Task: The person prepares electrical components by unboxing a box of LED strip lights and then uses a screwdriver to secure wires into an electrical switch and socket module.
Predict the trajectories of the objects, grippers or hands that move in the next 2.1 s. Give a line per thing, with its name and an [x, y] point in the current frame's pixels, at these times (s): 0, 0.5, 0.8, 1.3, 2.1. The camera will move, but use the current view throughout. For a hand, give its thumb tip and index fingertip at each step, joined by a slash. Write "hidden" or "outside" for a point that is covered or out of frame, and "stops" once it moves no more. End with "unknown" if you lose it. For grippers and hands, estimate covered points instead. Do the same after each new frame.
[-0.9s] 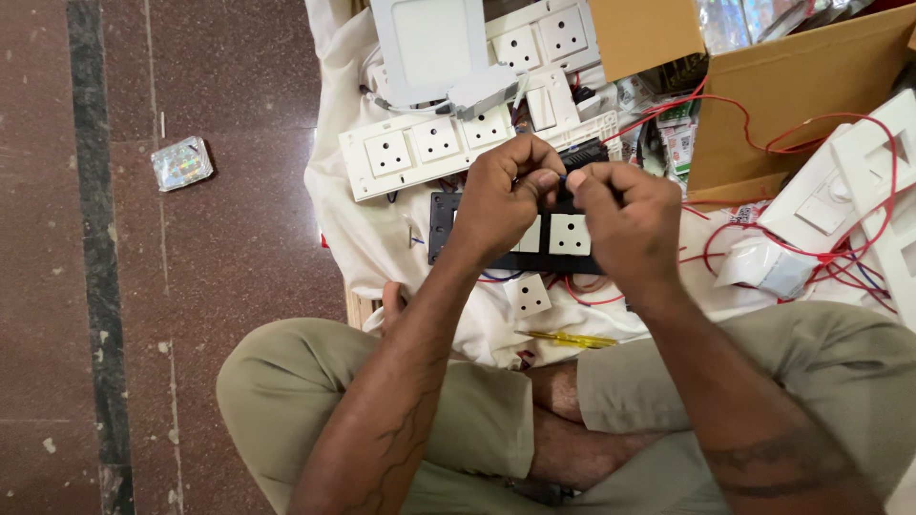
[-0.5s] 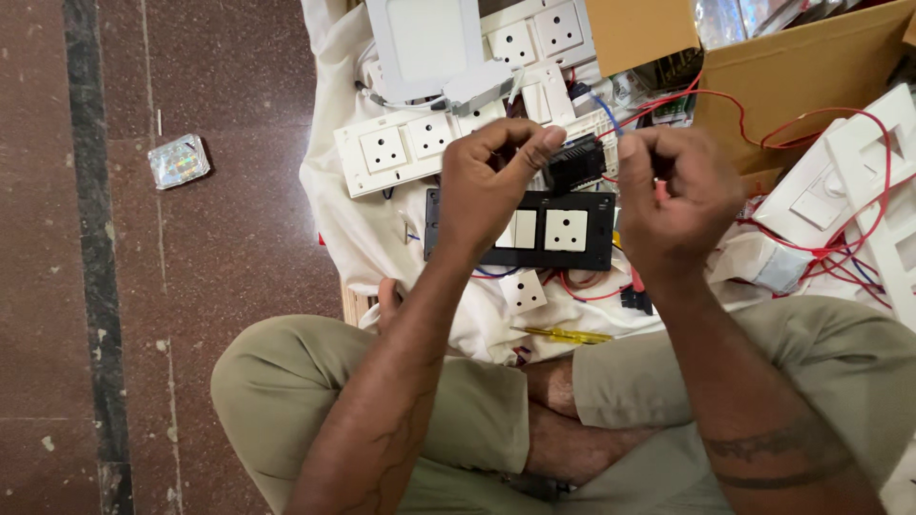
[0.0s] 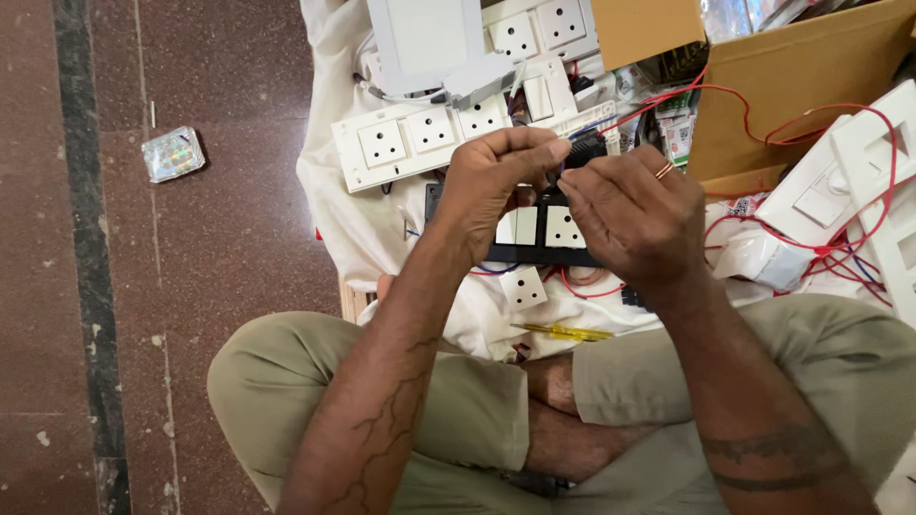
short blue wire: [575, 136] [522, 128] [543, 109] [544, 114] [576, 116]
yellow tester screwdriver: [565, 332] [565, 332] hidden hidden [598, 202]
left hand: [560, 149]/[555, 151] [550, 149]/[548, 130] [544, 140]/[541, 133] [544, 136]/[537, 128] [560, 143]/[549, 138]
right hand: [570, 187]/[575, 177] [591, 272]/[600, 253] [553, 325]/[553, 320] [569, 256]/[552, 233] [581, 206]/[594, 193]

